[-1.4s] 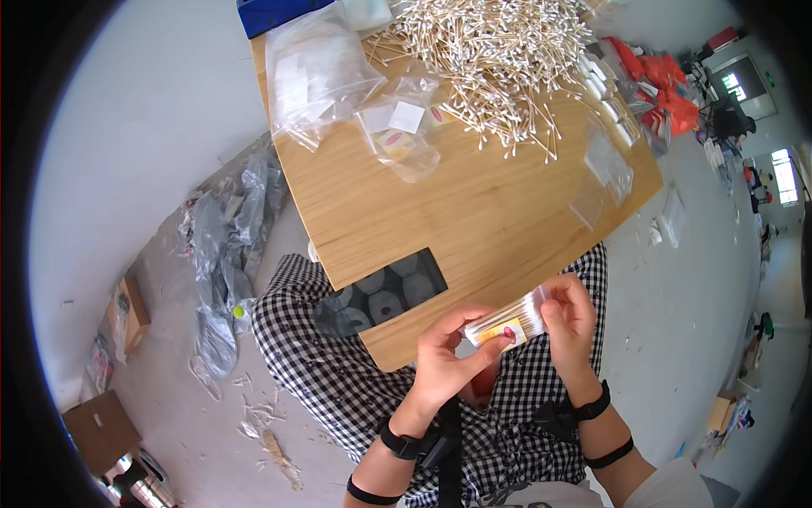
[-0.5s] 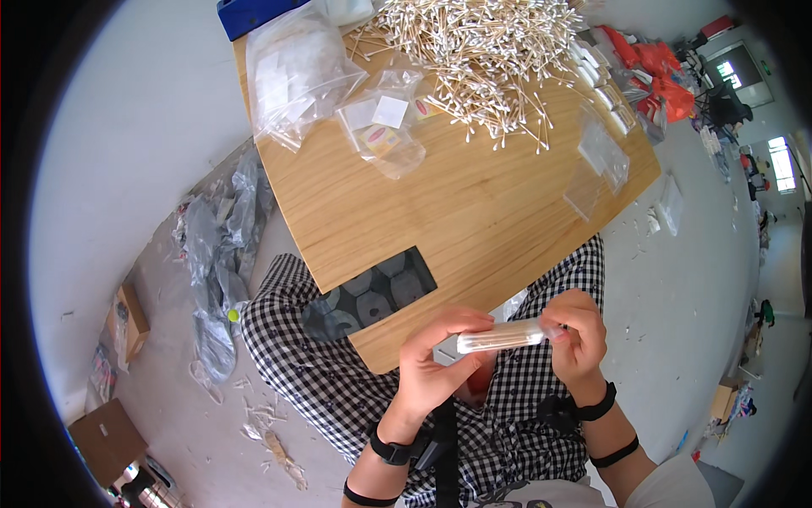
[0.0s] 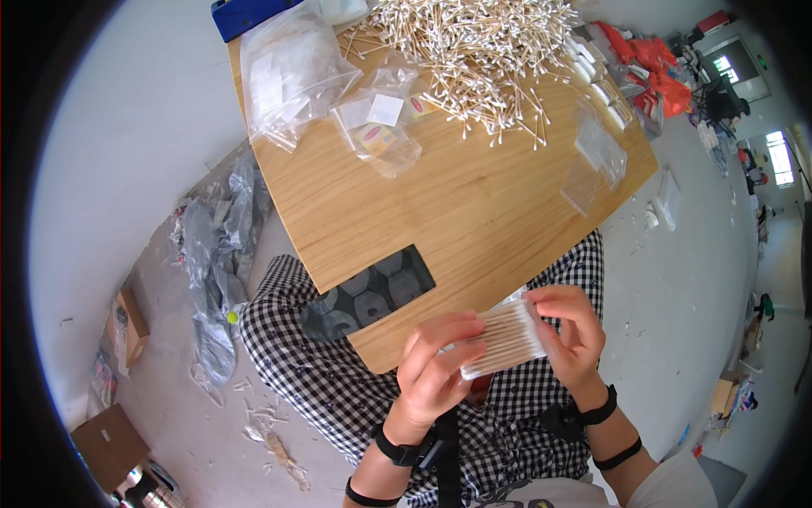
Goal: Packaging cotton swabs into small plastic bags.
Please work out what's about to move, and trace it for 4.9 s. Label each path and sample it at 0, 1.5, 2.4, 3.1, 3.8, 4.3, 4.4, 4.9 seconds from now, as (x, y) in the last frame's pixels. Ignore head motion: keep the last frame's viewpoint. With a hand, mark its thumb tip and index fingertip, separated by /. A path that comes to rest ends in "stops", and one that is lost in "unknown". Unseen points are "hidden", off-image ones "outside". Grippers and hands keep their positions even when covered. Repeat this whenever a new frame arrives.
clear bag of cotton swabs with yellow label: (505, 338) (461, 310) (464, 307) (472, 295) (471, 297) (465, 295) (466, 289) (461, 281)
left hand: (478, 353)/(479, 339) (464, 312)/(451, 302) (465, 315)/(454, 296) (473, 315)/(471, 304) (472, 313)/(466, 300) (462, 310)/(460, 308) (459, 301)/(458, 297) (452, 296)/(450, 290)
right hand: (536, 322)/(535, 311) (487, 304)/(466, 289) (488, 304)/(472, 289) (498, 292)/(497, 293) (484, 303)/(483, 297) (483, 292)/(484, 288) (483, 289)/(484, 286) (476, 277)/(475, 276)

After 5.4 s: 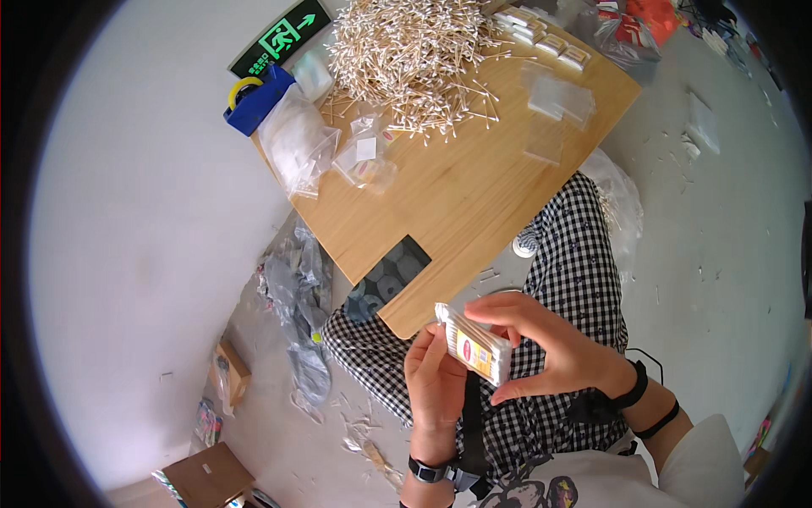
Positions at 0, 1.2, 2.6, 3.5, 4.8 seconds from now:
clear bag of cotton swabs with yellow label: (473, 344) (493, 357) (485, 369) (508, 370) (523, 384)
left hand: (436, 331)/(451, 324) (470, 390)/(463, 378) (472, 384)/(437, 346) (494, 392)/(465, 357) (470, 404)/(478, 379)
right hand: (498, 404)/(471, 313) (514, 371)/(505, 302) (503, 383)/(483, 339) (552, 351)/(553, 335) (552, 334)/(552, 351)

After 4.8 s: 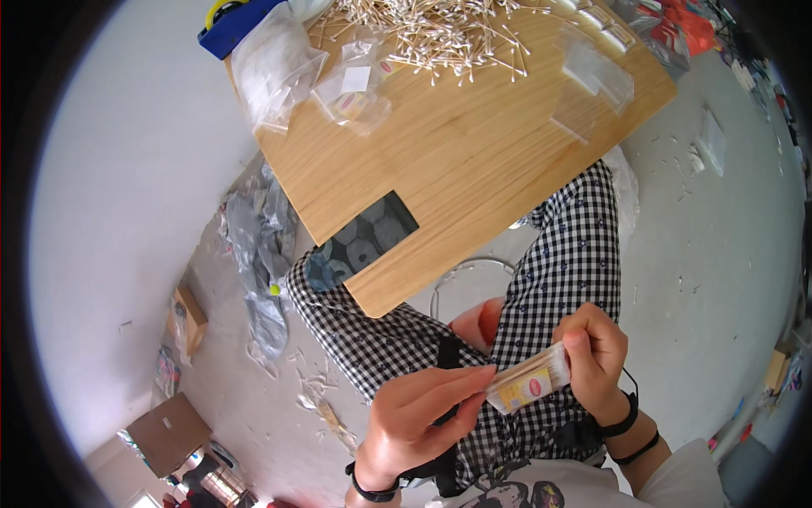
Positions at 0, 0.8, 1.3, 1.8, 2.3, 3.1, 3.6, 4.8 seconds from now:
clear bag of cotton swabs with yellow label: (528, 380) (519, 376) (517, 376) (528, 365) (514, 374) (515, 355) (513, 354) (489, 370)
left hand: (469, 395)/(481, 371) (469, 397)/(484, 367) (472, 388)/(491, 351) (492, 398)/(481, 372) (499, 376)/(495, 352) (500, 381)/(472, 355) (495, 373)/(488, 358) (469, 379)/(458, 364)
right hand: (564, 329)/(561, 347) (548, 323)/(550, 340) (539, 330)/(543, 345) (569, 313)/(563, 333) (544, 329)/(544, 343) (553, 301)/(551, 319) (538, 325)/(541, 333) (521, 362)/(520, 348)

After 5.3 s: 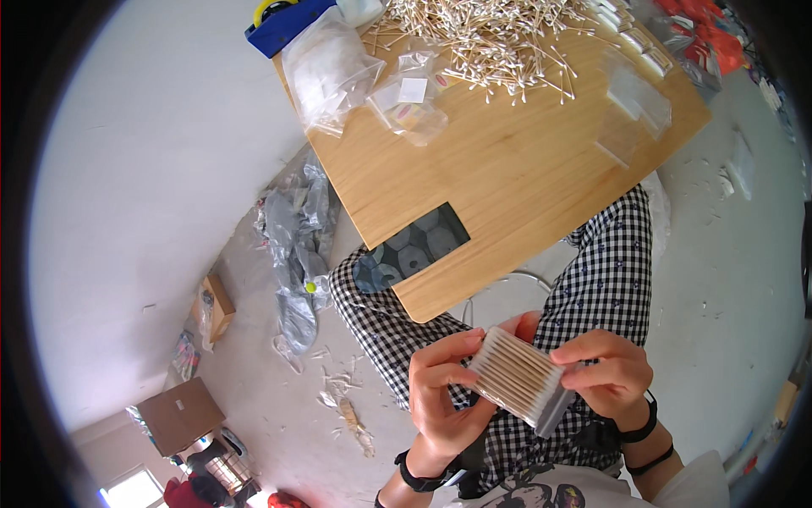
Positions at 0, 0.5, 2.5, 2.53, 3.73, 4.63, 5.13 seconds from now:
clear bag of cotton swabs with yellow label: (519, 380) (513, 273) (515, 224) (514, 228) (515, 245) (510, 237) (509, 237)
left hand: (506, 378)/(471, 370) (506, 312)/(489, 273) (505, 250)/(505, 236) (505, 251)/(505, 237) (496, 254)/(500, 240) (506, 250)/(499, 236) (500, 253)/(501, 238)
right hand: (562, 374)/(570, 377) (544, 296)/(549, 291) (536, 230)/(534, 225) (536, 232)/(534, 228) (531, 244)/(524, 229) (523, 240)/(518, 226) (526, 238)/(522, 232)

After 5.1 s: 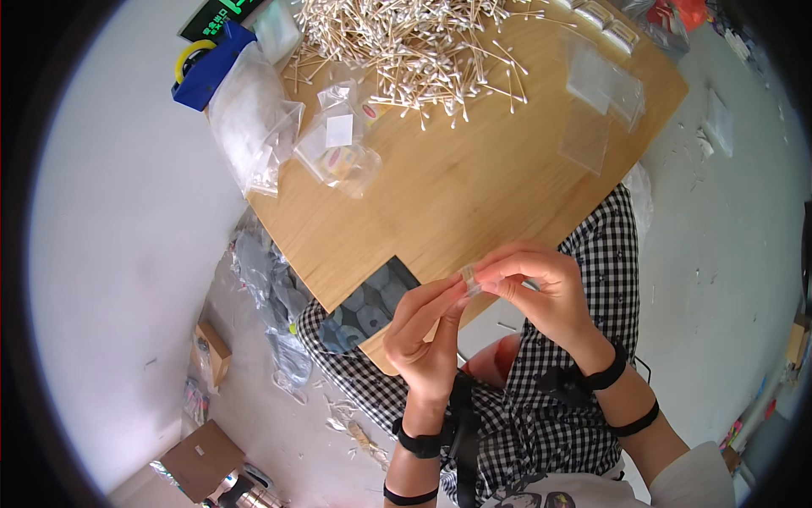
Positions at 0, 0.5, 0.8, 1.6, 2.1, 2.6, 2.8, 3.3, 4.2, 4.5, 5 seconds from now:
clear bag of cotton swabs with yellow label: (469, 281) (479, 304) (499, 439) (494, 438) (474, 429) (502, 440) (507, 440) (518, 440) (522, 435) stops
left hand: (462, 298)/(460, 283) (470, 326)/(470, 318) (459, 427)/(454, 424) (478, 457)/(463, 453) (506, 451)/(498, 460) (473, 462)/(431, 424) (487, 459)/(447, 429) (502, 462)/(468, 431) (497, 468)/(471, 433) (495, 462)/(473, 444) (487, 439)/(483, 433)
right hand: (490, 279)/(483, 274) (500, 319)/(493, 314) (507, 450)/(498, 400) (523, 449)/(538, 419) (519, 445)/(521, 434) (557, 430)/(548, 428) (557, 426)/(554, 425) (570, 416)/(563, 420) (572, 397)/(569, 409) (577, 402)/(571, 410) (564, 427)/(569, 422)

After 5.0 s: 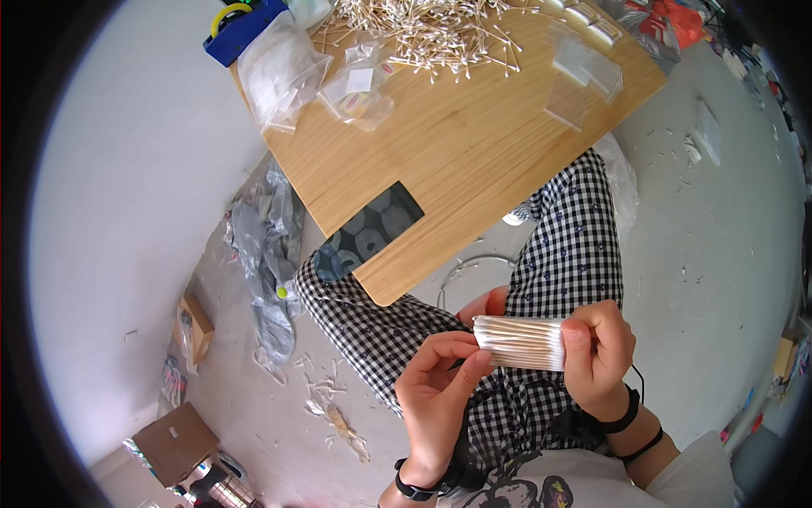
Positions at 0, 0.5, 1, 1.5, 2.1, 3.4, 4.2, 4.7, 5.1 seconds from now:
clear bag of cotton swabs with yellow label: (520, 343) (522, 335) (524, 335) (525, 332) (516, 344) (521, 378) (489, 334) (496, 369) (501, 371)
left hand: (482, 356)/(478, 350) (488, 354)/(479, 342) (497, 362)/(485, 349) (502, 370)/(489, 359) (498, 365)/(465, 329) (510, 393)/(494, 358) (487, 390)/(450, 361) (461, 375)/(454, 354) (455, 368)/(450, 358)
right hand: (561, 324)/(565, 325) (560, 319)/(567, 319) (567, 304)/(570, 311) (568, 291)/(567, 300) (555, 311)/(560, 316) (554, 403)/(572, 361) (504, 371)/(497, 327) (504, 394)/(490, 344) (505, 398)/(506, 337)

